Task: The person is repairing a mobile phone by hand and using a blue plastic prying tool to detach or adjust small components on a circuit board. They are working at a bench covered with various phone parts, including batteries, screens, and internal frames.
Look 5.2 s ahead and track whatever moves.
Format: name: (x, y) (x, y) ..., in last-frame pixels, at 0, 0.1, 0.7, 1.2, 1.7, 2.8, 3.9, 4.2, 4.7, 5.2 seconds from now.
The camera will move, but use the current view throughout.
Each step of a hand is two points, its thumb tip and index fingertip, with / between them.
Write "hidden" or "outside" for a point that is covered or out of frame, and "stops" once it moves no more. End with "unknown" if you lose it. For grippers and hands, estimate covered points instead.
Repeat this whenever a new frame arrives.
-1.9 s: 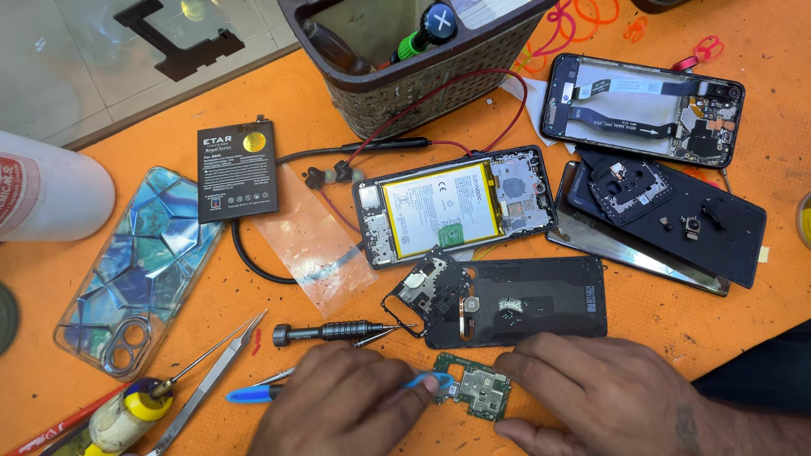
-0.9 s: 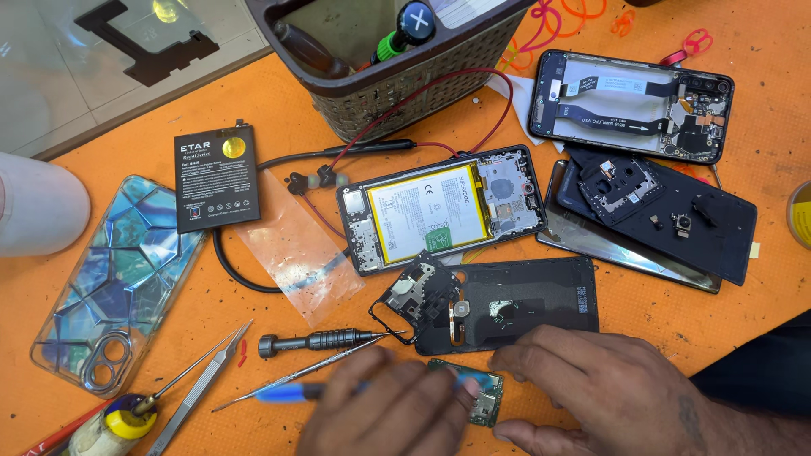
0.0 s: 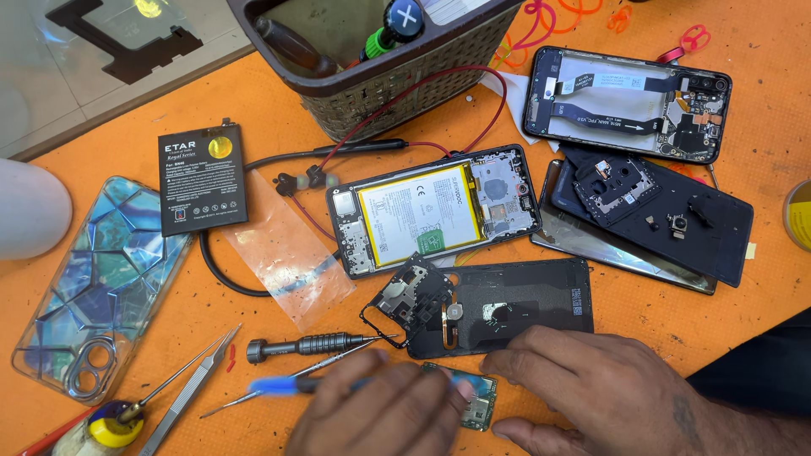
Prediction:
blue plastic brush tool: (367, 384) (378, 404) (370, 410) (363, 411) (363, 415) (347, 427) (317, 407) (329, 414) (327, 410) (323, 403)
left hand: (456, 420)/(457, 412) (468, 418)/(469, 418) (456, 431)/(465, 428) (460, 435)/(451, 430) (447, 437)/(444, 435) (439, 443)/(438, 429) (396, 443)/(400, 422) (392, 442)/(402, 425) (394, 438)/(402, 424) (406, 430)/(405, 417)
right hand: (514, 437)/(500, 376) (513, 438)/(499, 375) (515, 440)/(497, 376) (518, 432)/(495, 381) (515, 423)/(495, 381) (497, 449)/(491, 378) (499, 438)/(491, 375) stops

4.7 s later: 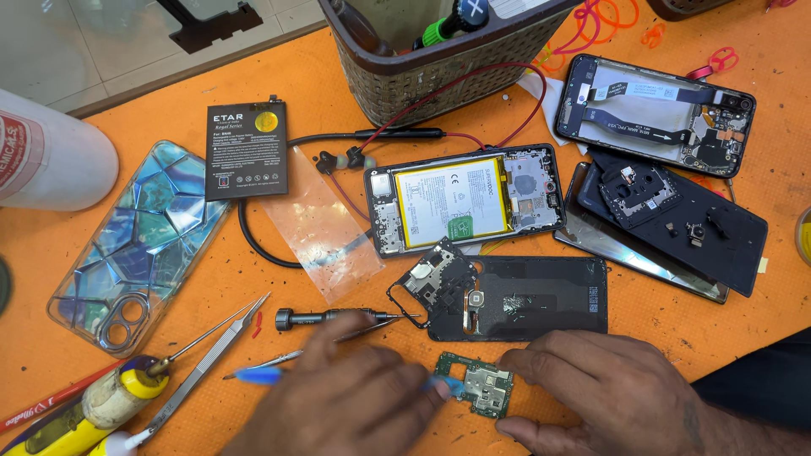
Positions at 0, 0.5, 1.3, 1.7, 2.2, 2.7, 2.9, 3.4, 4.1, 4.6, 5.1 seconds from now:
blue plastic brush tool: (351, 381) (349, 373) (371, 367) (365, 355) (367, 366) (380, 369) (377, 368) (360, 376) (367, 400) (362, 393) (390, 393)
left hand: (415, 414)/(424, 401) (428, 407)/(429, 394) (448, 395)/(448, 379) (441, 391)/(449, 373) (446, 397)/(453, 375) (449, 404)/(462, 390) (449, 402)/(458, 386) (434, 400)/(441, 381) (433, 397)/(435, 391) (432, 422)/(448, 412) (453, 430)/(461, 420)

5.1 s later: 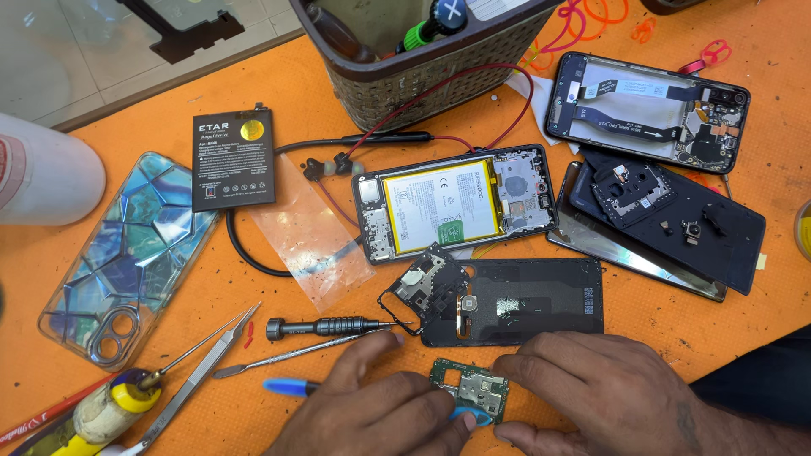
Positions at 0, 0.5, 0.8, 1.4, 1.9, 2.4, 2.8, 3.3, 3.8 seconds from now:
blue plastic brush tool: (378, 400) (376, 388) (372, 390) (366, 385) (374, 383) (381, 377) (395, 381) stops
left hand: (442, 436)/(449, 426) (433, 442)/(434, 432) (437, 435)/(446, 424) (458, 428)/(458, 423) (467, 419)/(468, 408) (475, 415)/(477, 404) (478, 414)/(474, 411) (473, 409)/(470, 402) (482, 391)/(475, 392)
right hand: (504, 437)/(505, 372) (516, 438)/(503, 374) (520, 436)/(506, 373) (522, 436)/(513, 378) (515, 439)/(515, 376) (516, 437)/(526, 384) (515, 432)/(525, 378) stops

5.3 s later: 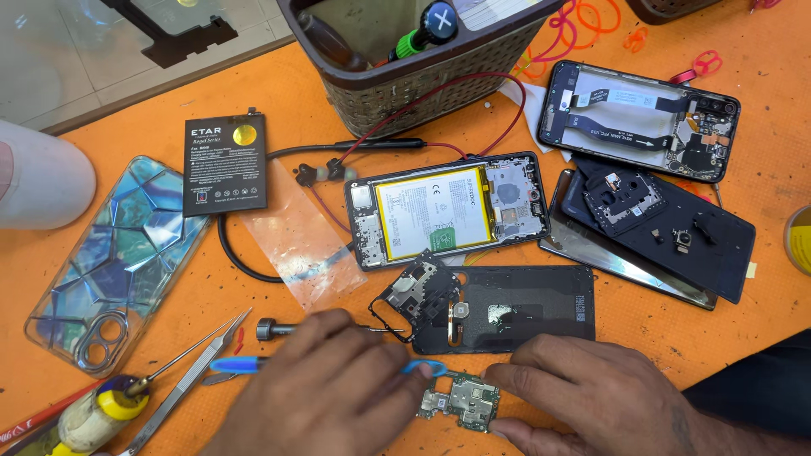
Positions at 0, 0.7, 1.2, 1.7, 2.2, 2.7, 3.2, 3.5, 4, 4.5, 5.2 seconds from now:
blue plastic brush tool: (329, 366) (323, 382) (325, 400) (334, 374) (344, 359) (393, 379) (402, 395) (403, 395) (399, 400) (382, 420) (374, 406)
left hand: (417, 398)/(417, 379) (400, 413)/(402, 390) (396, 424)/(401, 403) (415, 399)/(417, 378) (434, 401)/(437, 384) (455, 422)/(463, 403) (476, 429)/(482, 417) (479, 426)/(482, 415) (478, 427)/(475, 415) (451, 444)/(454, 431) (449, 441)/(456, 432)
right hand: (505, 438)/(497, 383) (510, 439)/(496, 383) (502, 440)/(496, 384) (503, 440)/(494, 385) (500, 437)/(512, 385) (504, 434)/(517, 387) (507, 443)/(513, 378) (506, 440)/(504, 379) (510, 441)/(502, 380) (514, 447)/(497, 385) (509, 451)/(496, 383)

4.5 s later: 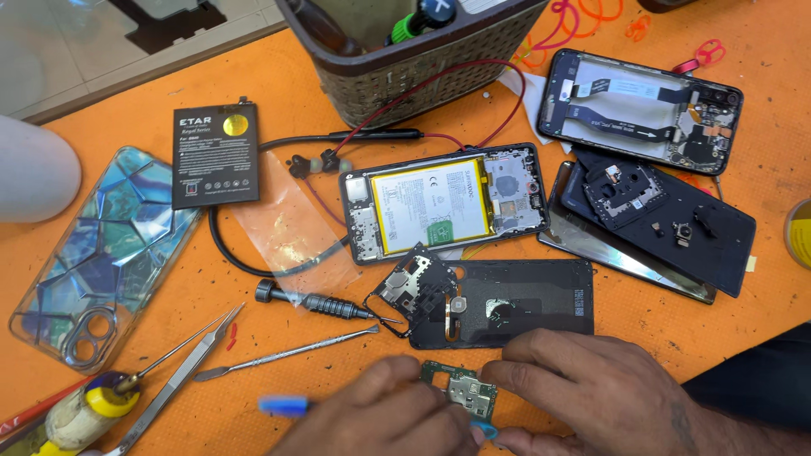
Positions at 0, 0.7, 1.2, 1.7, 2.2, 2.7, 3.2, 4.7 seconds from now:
blue plastic brush tool: (378, 418) (369, 404) (356, 402) (319, 395) (311, 385) (320, 394) (333, 379) (379, 369)
left hand: (447, 441)/(451, 429) (445, 438)/(452, 430) (437, 432)/(441, 424) (391, 432)/(392, 421) (391, 434)/(388, 419) (384, 419)/(390, 400) (406, 407)/(413, 381) (441, 408)/(454, 389)
right hand: (511, 443)/(494, 381) (506, 447)/(494, 379) (505, 448)/(494, 379) (504, 446)/(494, 379) (503, 443)/(495, 377) (501, 444)/(492, 377) (500, 445)/(492, 379) (504, 436)/(520, 376)

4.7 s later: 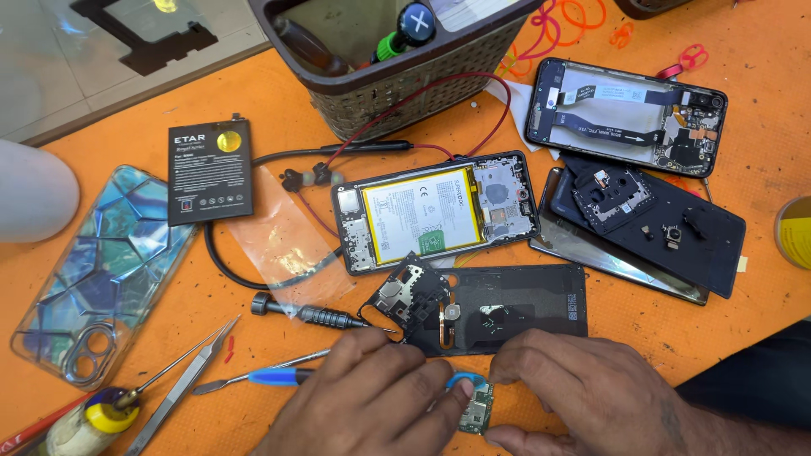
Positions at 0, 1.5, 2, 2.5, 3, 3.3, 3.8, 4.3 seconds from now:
blue plastic brush tool: (367, 379) (375, 377) (355, 408) (352, 415) (334, 396) (331, 415) (317, 416) (309, 409)
left hand: (431, 416)/(443, 395) (462, 427)/(466, 409) (447, 440)/(453, 428) (449, 443)/(452, 434) (411, 440)/(423, 414) (403, 443)/(416, 424) (388, 452)/(398, 431) (375, 454)/(377, 435)
right hand: (494, 440)/(508, 379) (499, 443)/(487, 385) stops

